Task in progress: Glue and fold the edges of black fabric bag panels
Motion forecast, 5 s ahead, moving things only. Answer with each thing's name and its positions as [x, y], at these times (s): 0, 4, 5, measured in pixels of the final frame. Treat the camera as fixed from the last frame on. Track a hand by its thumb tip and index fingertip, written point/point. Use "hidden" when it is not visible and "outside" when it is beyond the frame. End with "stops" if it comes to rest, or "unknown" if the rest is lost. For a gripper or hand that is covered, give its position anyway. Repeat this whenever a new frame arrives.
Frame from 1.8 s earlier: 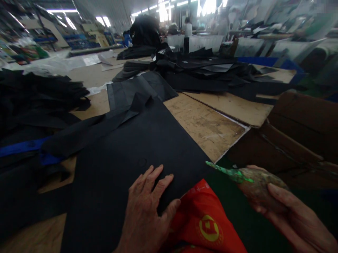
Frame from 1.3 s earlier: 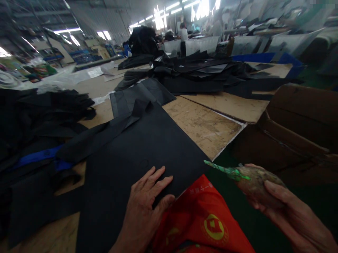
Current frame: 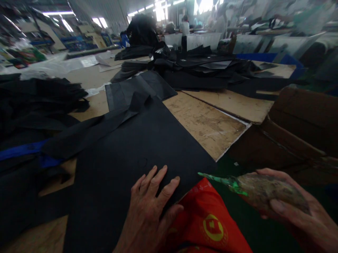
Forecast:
glue bottle with green nozzle: [265, 193] outside outside
right hand: [267, 196]/[259, 175] [170, 134]/[159, 137] [180, 138]/[171, 141]

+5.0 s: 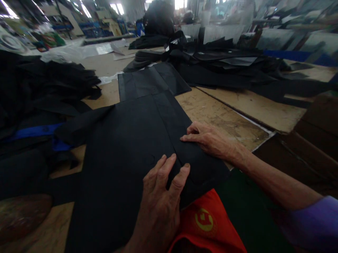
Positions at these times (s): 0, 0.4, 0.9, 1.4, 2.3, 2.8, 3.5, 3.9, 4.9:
black fabric panel with folded edges: [143, 155] [144, 154] [142, 163] [145, 164] [148, 157] [147, 157] [145, 156] [145, 157] [146, 160]
left hand: [172, 185]/[188, 168] [173, 184]/[192, 169] [176, 181]/[188, 168] [181, 193]/[180, 174] [182, 191]/[186, 185] [184, 190]/[188, 184] [182, 178]/[194, 166] [183, 180]/[194, 168] [186, 184]/[201, 182]
right hand: [192, 139]/[181, 141] [194, 140]/[183, 141] [194, 143]/[183, 141] [195, 140]/[182, 140] [195, 139]/[182, 139] [194, 141]/[182, 141] [199, 148]/[186, 148] [202, 160]/[190, 156] [211, 153]/[196, 150]

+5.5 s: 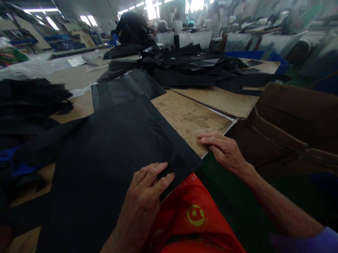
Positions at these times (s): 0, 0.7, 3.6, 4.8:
black fabric panel with folded edges: [117, 160] [113, 165] [86, 177] [71, 191]
left hand: [159, 181]/[174, 178] [166, 185]/[176, 175] outside outside
right hand: [210, 145]/[198, 145] [201, 172]/[185, 172] [75, 177]/[82, 171] [88, 239]/[77, 243]

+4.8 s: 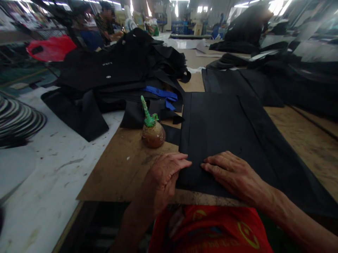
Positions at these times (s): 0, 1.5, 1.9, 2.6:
black fabric panel with folded edges: [230, 137] [231, 137] [232, 136] [242, 141]
left hand: [178, 168]/[192, 165] [189, 172]/[194, 163] [190, 170]/[198, 164] [203, 195]/[209, 183]
right hand: [214, 173]/[202, 168] [220, 185]/[206, 184] [218, 186]/[205, 184] [220, 206]/[204, 185]

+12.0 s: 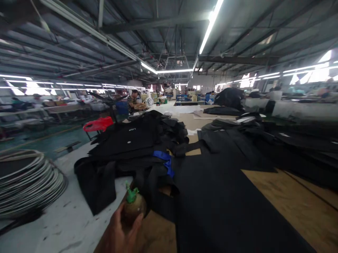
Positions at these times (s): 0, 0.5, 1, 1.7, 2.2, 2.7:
glue bottle with green nozzle: [134, 206] [132, 208] [129, 208] [143, 217] [256, 249] outside
left hand: [136, 211]/[122, 202] [134, 216]/[123, 200] [139, 211]/[122, 201] [156, 224]/[143, 210] [213, 251]/[211, 221] outside/[213, 233]

